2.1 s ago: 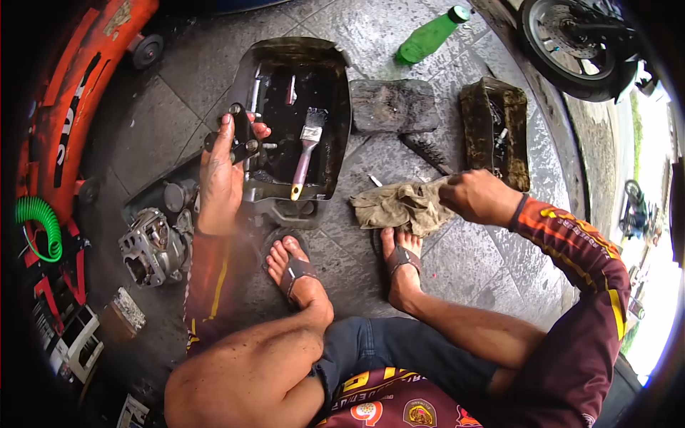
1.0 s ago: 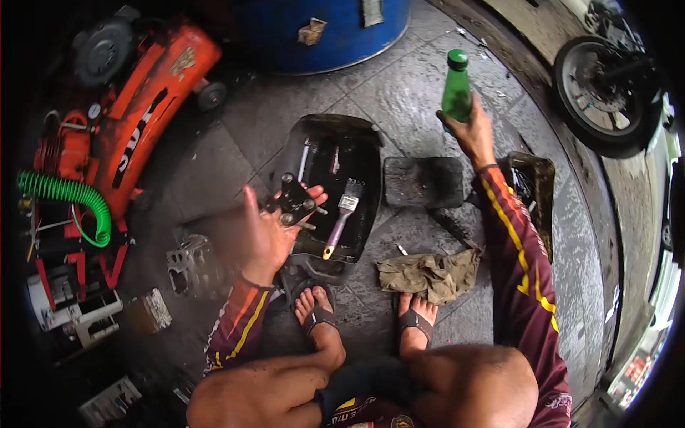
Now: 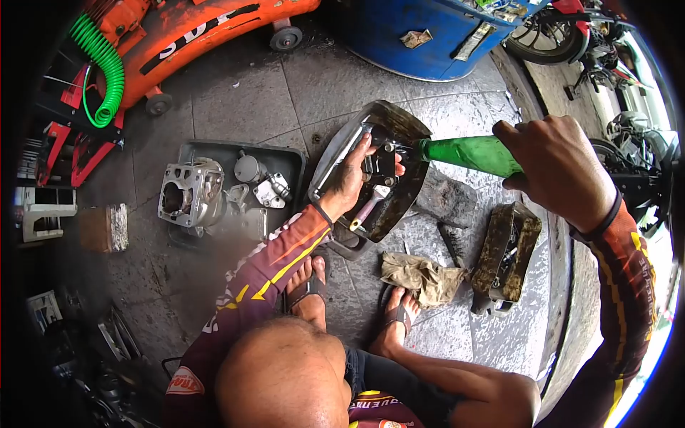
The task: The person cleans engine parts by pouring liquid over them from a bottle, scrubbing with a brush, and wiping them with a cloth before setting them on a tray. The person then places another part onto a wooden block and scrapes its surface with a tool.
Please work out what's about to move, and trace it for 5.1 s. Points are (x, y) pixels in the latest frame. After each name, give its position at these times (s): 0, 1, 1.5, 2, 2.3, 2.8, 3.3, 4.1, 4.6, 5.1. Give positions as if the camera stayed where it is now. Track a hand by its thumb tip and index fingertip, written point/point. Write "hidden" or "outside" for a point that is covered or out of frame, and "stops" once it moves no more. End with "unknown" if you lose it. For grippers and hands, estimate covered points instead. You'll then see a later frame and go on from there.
green plastic bottle: (477, 154) (454, 161) (456, 169) (438, 163) (441, 163) (456, 172) (471, 156) (468, 160) (462, 177) (444, 178)
metal holder with long bolts: (382, 164) (377, 152) (375, 158) (376, 159) (374, 157) (373, 161) (376, 161) (371, 164) (367, 164) (374, 168)
left hand: (366, 133)/(394, 152) (385, 159)/(391, 148) (364, 144)/(384, 143) (366, 144)/(384, 151) (364, 144)/(381, 151) (369, 142)/(386, 151) (386, 165)/(386, 157) (370, 143)/(381, 142) (351, 128)/(379, 139) (364, 145)/(366, 140)
right hand: (512, 181)/(509, 137) (498, 191)/(482, 133) (492, 183)/(487, 147) (482, 180)/(477, 138) (484, 177)/(480, 138) (495, 184)/(488, 148) (506, 174)/(505, 140) (510, 182)/(503, 139) (499, 198)/(495, 157) (483, 199)/(478, 159)

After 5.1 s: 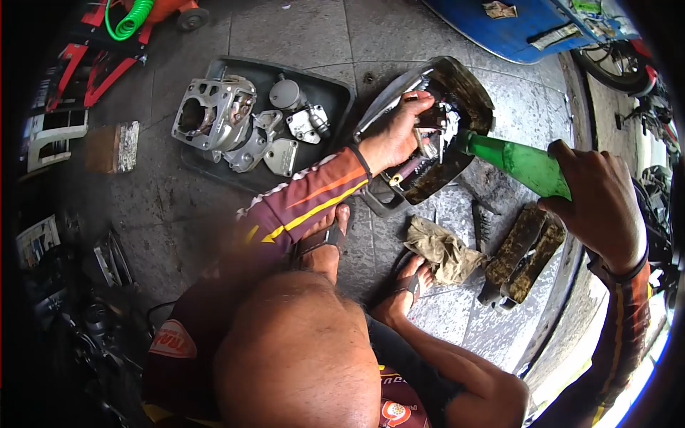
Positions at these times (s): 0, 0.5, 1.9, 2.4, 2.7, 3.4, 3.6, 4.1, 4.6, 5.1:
green plastic bottle: (520, 164) (517, 164) (531, 173) (527, 177) (533, 203) (582, 175) (556, 163) (553, 172) (552, 175) (543, 167)
metal holder with long bolts: (432, 125) (426, 128) (432, 136) (441, 135) (433, 121) (472, 102) (445, 136) (461, 141) (457, 142) (436, 151)
left hand: (429, 98)/(430, 94) (407, 75)/(440, 105) (431, 94)/(452, 124) (440, 99)/(457, 114) (442, 103)/(450, 112) (508, 108)/(487, 88) (457, 129)/(456, 128) (474, 144)/(475, 124) (467, 146)/(470, 123) (440, 155)/(447, 130)
right hand: (551, 201)/(562, 159) (548, 203)/(558, 160) (555, 206)/(570, 174) (550, 218)/(565, 174) (526, 241)/(550, 207) (564, 166)/(574, 165) (541, 162)/(552, 156) (547, 175)/(551, 171) (540, 177)/(550, 171) (533, 166)/(543, 162)

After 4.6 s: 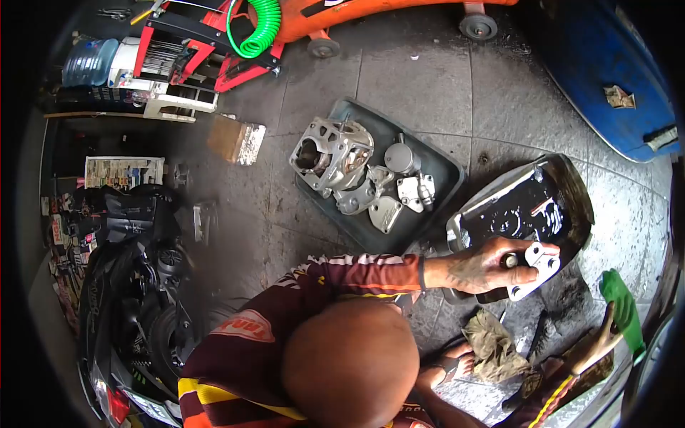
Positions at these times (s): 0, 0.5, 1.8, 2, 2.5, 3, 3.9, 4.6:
green plastic bottle: (623, 310) (623, 292) (615, 298) stops
metal holder with long bolts: (532, 267) (510, 269) (397, 237) stops
long silver metal bracket: (363, 192) (363, 192) (363, 192) (363, 192) (367, 186) (377, 193) (361, 107) (370, 118)
left hand: (535, 279)/(553, 250) (507, 280)/(529, 251) (409, 248)/(400, 229) (385, 233)/(384, 223) (361, 212)/(356, 203) (363, 216)/(359, 207) (364, 111)/(363, 112) (372, 119)/(366, 118)
right hand: (611, 309)/(624, 304) (615, 289)/(626, 287) (607, 294)/(618, 291) (607, 294)/(619, 291) (605, 296)/(616, 293) (604, 298)/(618, 293) (605, 296)/(619, 293) (601, 299)/(610, 297)

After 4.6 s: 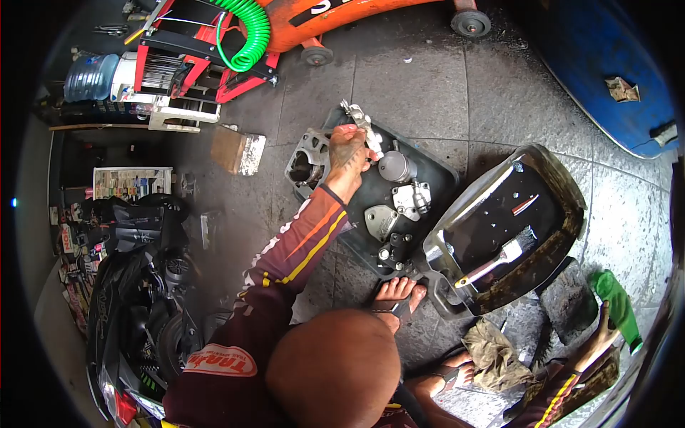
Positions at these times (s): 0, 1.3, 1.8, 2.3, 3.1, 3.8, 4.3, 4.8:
green plastic bottle: (618, 307) (619, 335) (612, 348) (610, 354) (613, 353) (608, 352) stops
metal holder with long bolts: (393, 253) (384, 228) (363, 249) stops
triangular silver metal cover: (380, 221) hidden (375, 220) (377, 224) (308, 91) (344, 116) (344, 119) (248, 148)
left hand: (363, 128)/(357, 127) (381, 231)/(372, 217) (369, 224)/(371, 212) (368, 242)/(386, 204) (316, 106)/(294, 90) (359, 116)/(342, 116) (361, 112)/(344, 118) (252, 150)/(246, 139)
right hand: (607, 307)/(617, 304) (607, 330)/(620, 326) (602, 344)/(618, 339) (599, 350)/(615, 345) (601, 355)/(614, 347) (596, 350)/(617, 342) (595, 350)/(615, 344) (597, 354)/(612, 349)

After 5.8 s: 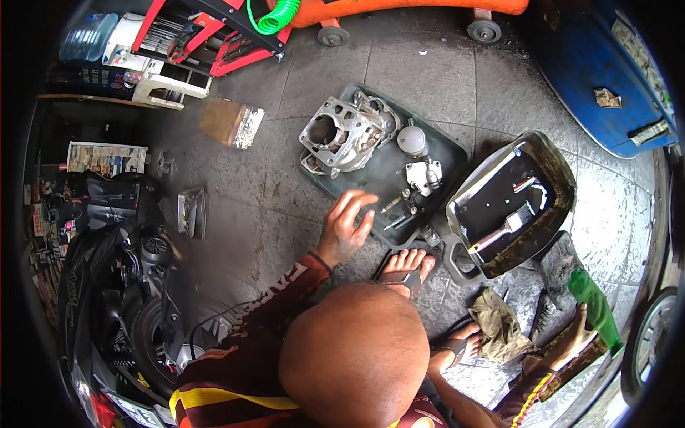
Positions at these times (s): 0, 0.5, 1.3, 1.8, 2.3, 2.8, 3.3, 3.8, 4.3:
green plastic bottle: (595, 306) (595, 318) (593, 312) (592, 308) (592, 315) (590, 316) (590, 314) (608, 325) (615, 278)
square silver metal cover: (424, 175) (426, 176) (420, 174) (316, 198) (318, 185) (302, 162) hidden hidden hidden
left hand: (373, 212)/(374, 200) (421, 176)/(415, 156) (411, 178)/(407, 169) (302, 203)/(303, 196) (307, 188)/(309, 178) (287, 164)/(291, 155) (292, 161)/(291, 149) (426, 203)/(434, 187) (483, 307)/(495, 304)
right hand: (588, 305)/(599, 304) (586, 317)/(599, 313) (585, 310)/(593, 315) (585, 305)/(596, 309) (584, 315)/(597, 315) (581, 316)/(593, 312) (580, 313)/(596, 311) (598, 304)/(619, 305) (600, 273)/(619, 280)

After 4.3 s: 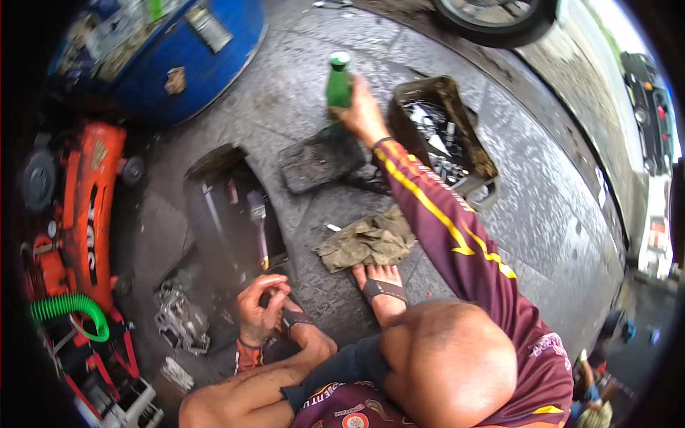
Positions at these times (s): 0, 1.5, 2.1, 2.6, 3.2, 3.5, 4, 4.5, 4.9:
dirty beige cloth: (368, 242) (368, 242) (368, 242) (368, 242) (368, 242) (355, 250) (368, 257) (377, 254) (377, 254)
triangular gray gasket plate: hidden (452, 145) (228, 215) (294, 229) (269, 228) (251, 225) (251, 221) (321, 163) (340, 145)
long flat scraper blade: (366, 180) (366, 180) (366, 180) (366, 180) (366, 180) (366, 180) (366, 180) (370, 204) (404, 186)
left hand: (280, 293)/(282, 280) (328, 217)/(333, 209) (207, 230)/(215, 235) (274, 236)/(283, 232) (254, 238)/(269, 240) (227, 227)/(245, 235) (233, 218)/(246, 217) (312, 146)/(315, 156) (337, 136)/(328, 126)
right hand: (332, 108)/(350, 75) (468, 150)/(468, 150) (248, 197)/(251, 205) (312, 233)/(315, 237) (340, 211)/(338, 203) (359, 229)/(360, 219) (390, 215)/(385, 203) (393, 226)/(394, 205) (418, 220)/(410, 210)

